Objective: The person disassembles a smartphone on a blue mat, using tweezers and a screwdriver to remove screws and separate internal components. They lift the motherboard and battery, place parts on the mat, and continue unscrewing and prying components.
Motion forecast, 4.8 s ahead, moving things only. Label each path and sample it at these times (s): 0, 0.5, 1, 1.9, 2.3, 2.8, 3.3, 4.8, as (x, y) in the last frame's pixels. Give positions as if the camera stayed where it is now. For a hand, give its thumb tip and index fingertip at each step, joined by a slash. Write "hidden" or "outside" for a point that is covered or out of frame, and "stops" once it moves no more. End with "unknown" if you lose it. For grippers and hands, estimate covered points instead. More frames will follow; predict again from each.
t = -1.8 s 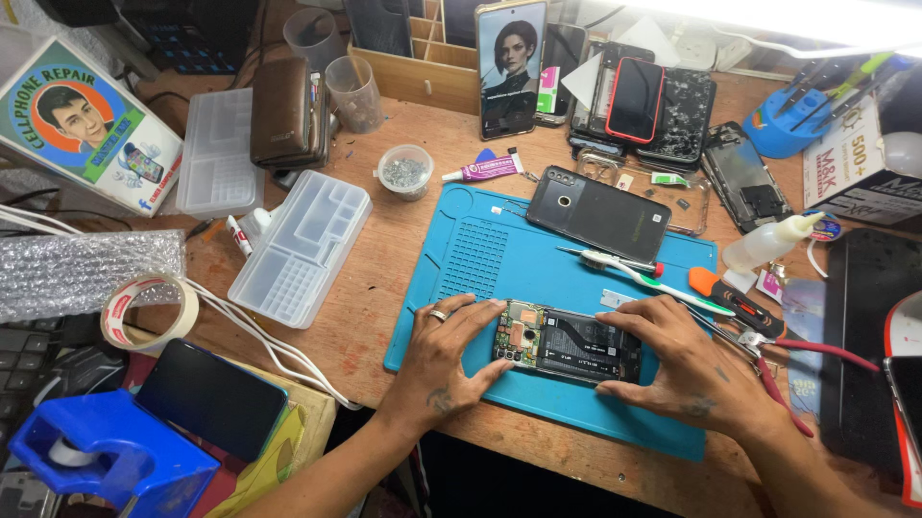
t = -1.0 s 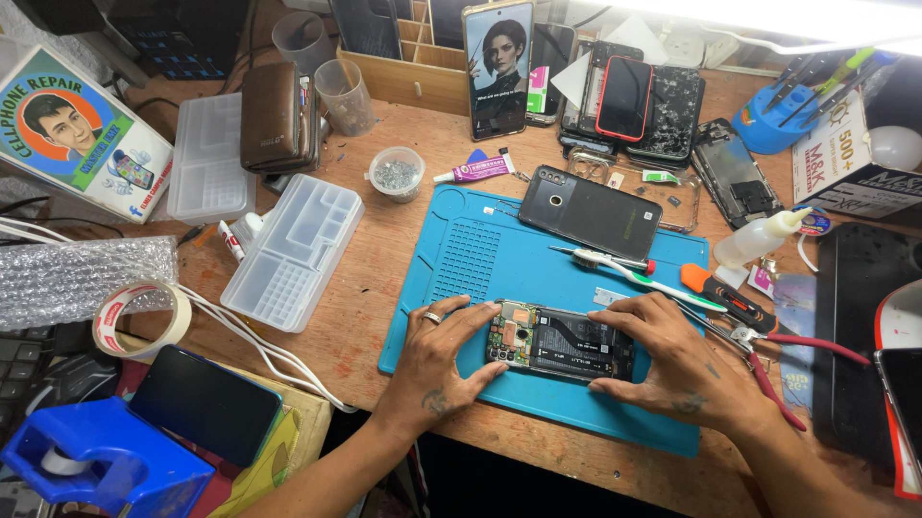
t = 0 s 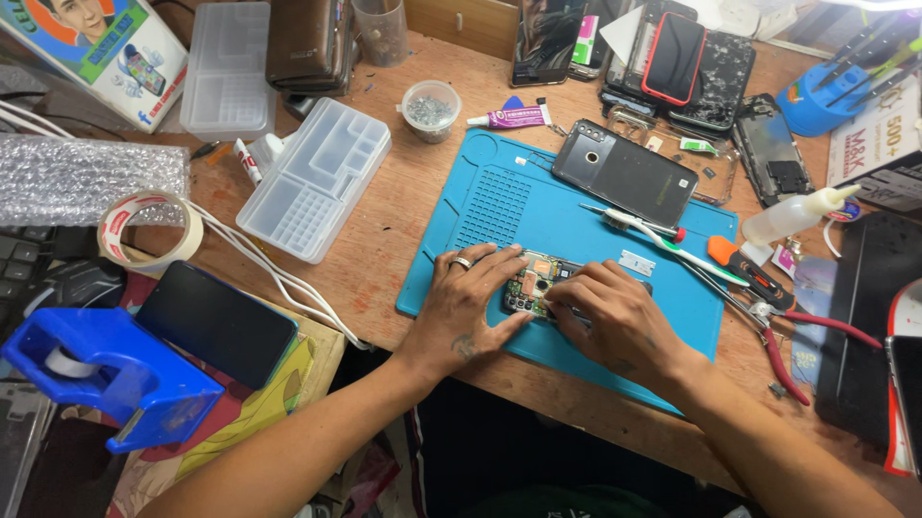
small fingerprint sensor with flex cable: (542, 286) (542, 286) (542, 286) (542, 286) (548, 288) (534, 228) hidden (459, 191)
right hand: (554, 311)/(552, 297) (546, 316)/(551, 303) (547, 321)/(547, 304) (545, 320)/(547, 301) (552, 309)/(555, 285) (553, 234)/(569, 204) (464, 191)/(460, 162) (560, 314)/(559, 306)

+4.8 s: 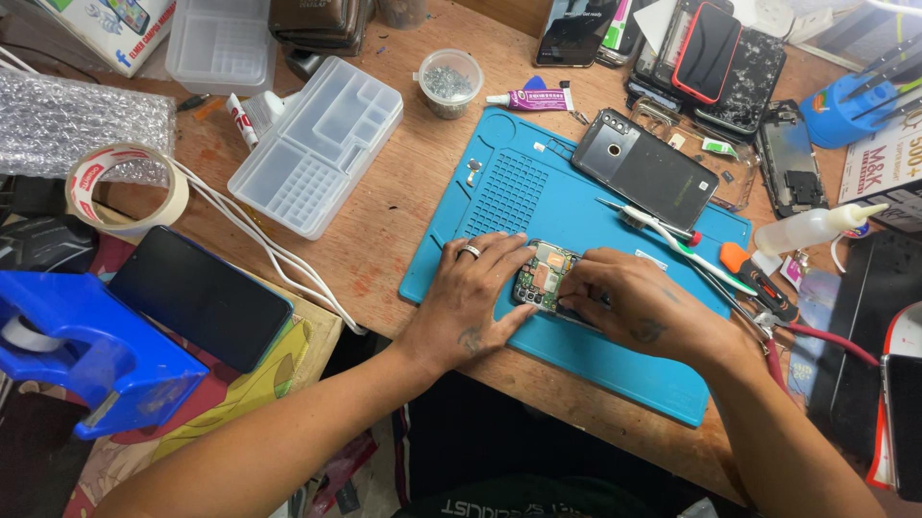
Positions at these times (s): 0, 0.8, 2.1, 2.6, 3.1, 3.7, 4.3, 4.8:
right hand: (569, 307)/(568, 299) (572, 307)/(565, 296) (593, 274)/(587, 266) (578, 283)/(569, 273) (569, 284)/(569, 272) (565, 274)/(576, 276) (571, 285)/(582, 283) (577, 275)/(582, 249)

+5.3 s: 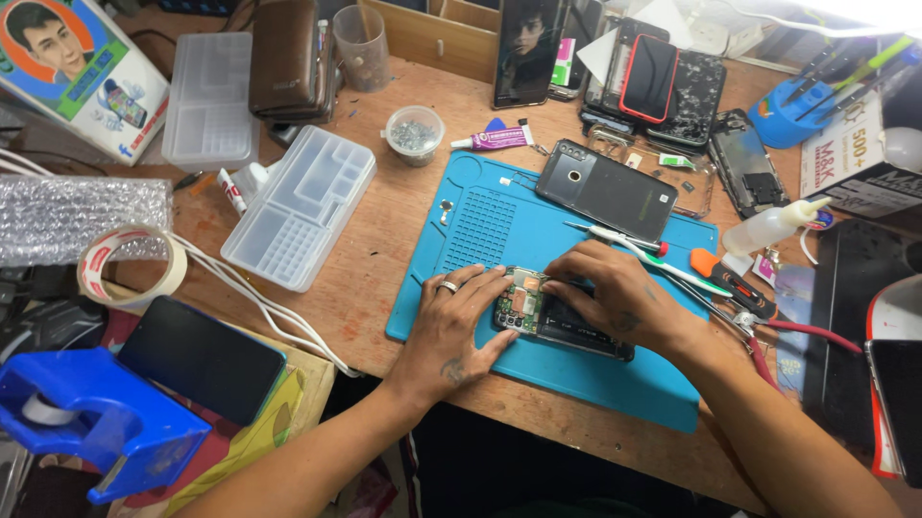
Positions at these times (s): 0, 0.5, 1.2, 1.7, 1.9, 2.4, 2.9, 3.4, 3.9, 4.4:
right hand: (550, 292)/(549, 274) (547, 270)/(550, 254) (556, 304)/(552, 294) (554, 300)/(549, 288) (549, 295)/(542, 284) (541, 295)/(543, 283) (534, 292)/(544, 282) stops

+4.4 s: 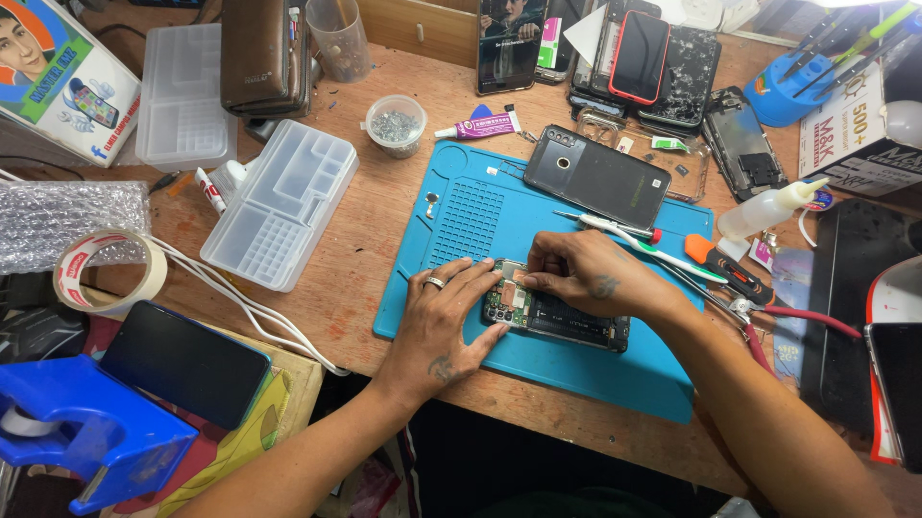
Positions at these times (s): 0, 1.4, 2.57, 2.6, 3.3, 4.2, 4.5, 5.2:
right hand: (519, 287)/(537, 274) (536, 275)/(543, 273) (522, 287)/(536, 277) (523, 288)/(536, 278) (523, 288)/(543, 276) (540, 293)/(539, 274) stops

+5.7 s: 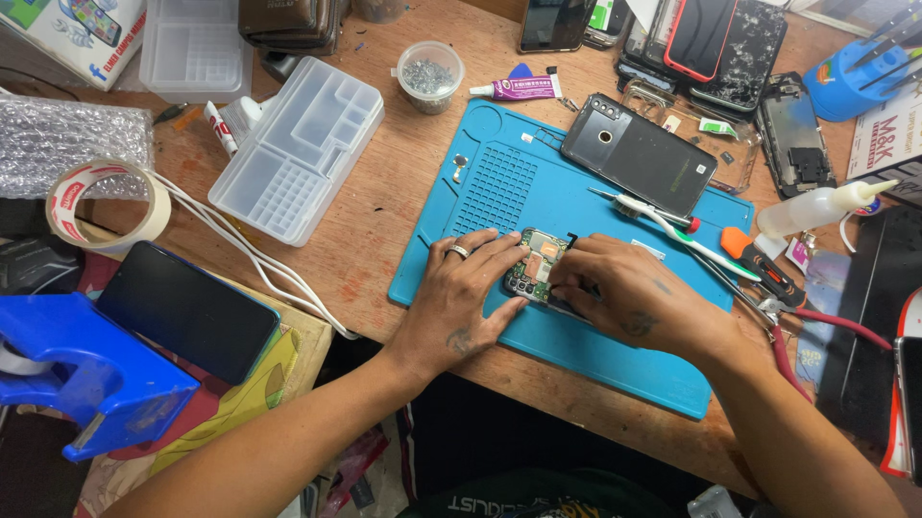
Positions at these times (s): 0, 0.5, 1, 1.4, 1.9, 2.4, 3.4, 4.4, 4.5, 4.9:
opened smartphone with exposed board: (569, 283) (571, 285) (574, 287) (576, 288) (584, 288) (587, 286) (596, 303) stops
left hand: (524, 305)/(523, 249) (524, 303)/(524, 249) (524, 302)/(524, 251) (525, 301)/(525, 252) (525, 303)/(530, 250) (524, 305)/(531, 256) (544, 352)/(540, 282) stops
right hand: (558, 297)/(555, 286) (556, 297)/(555, 287) (556, 293)/(556, 283) (553, 291)/(548, 274) (587, 296)/(591, 275) (718, 333)/(706, 336) (672, 354)/(650, 348) (733, 304)/(697, 292) (742, 298)/(707, 287) (751, 294)/(718, 282)

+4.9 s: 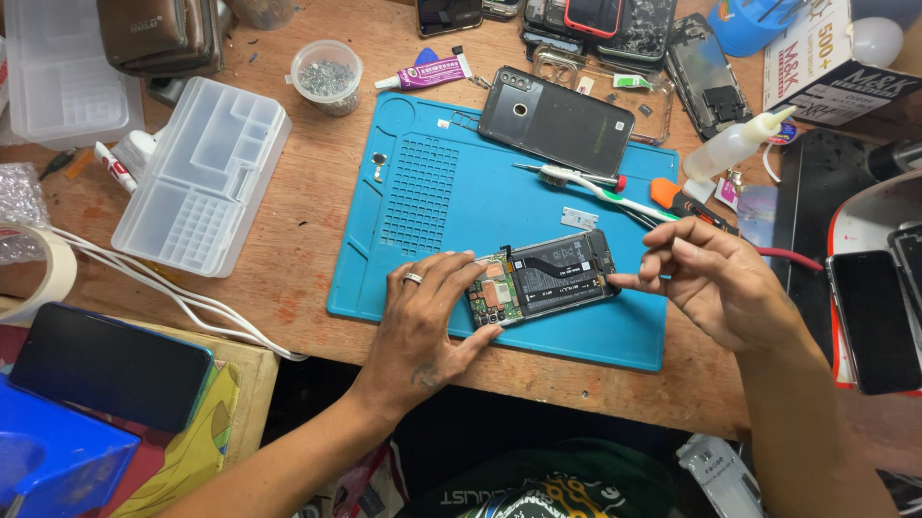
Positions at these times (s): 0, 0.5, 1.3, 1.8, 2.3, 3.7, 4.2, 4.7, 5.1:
opened smartphone with exposed board: (543, 279) (539, 279) (542, 282) (543, 278) (537, 278) (544, 276) (545, 278) (525, 264) (524, 263)
metal tweezers: (644, 222) (644, 222) (644, 222) (644, 222) (644, 222) (644, 222) (662, 223) (653, 251) (647, 272)
left hand: (498, 337)/(481, 269) (499, 337)/(482, 269) (499, 341)/(482, 273) (502, 340)/(480, 281) (517, 326)/(508, 291) (522, 331)/(509, 296) (525, 335)/(501, 280) (499, 317)/(479, 267) (500, 314)/(492, 275)
right hand: (686, 247)/(655, 239) (607, 313)/(586, 296) (637, 280)/(631, 274) (643, 283)/(634, 288) (605, 306)/(597, 298) (641, 267)/(633, 273) (663, 236)/(666, 225) (689, 281)/(687, 266) (652, 295)/(648, 271)

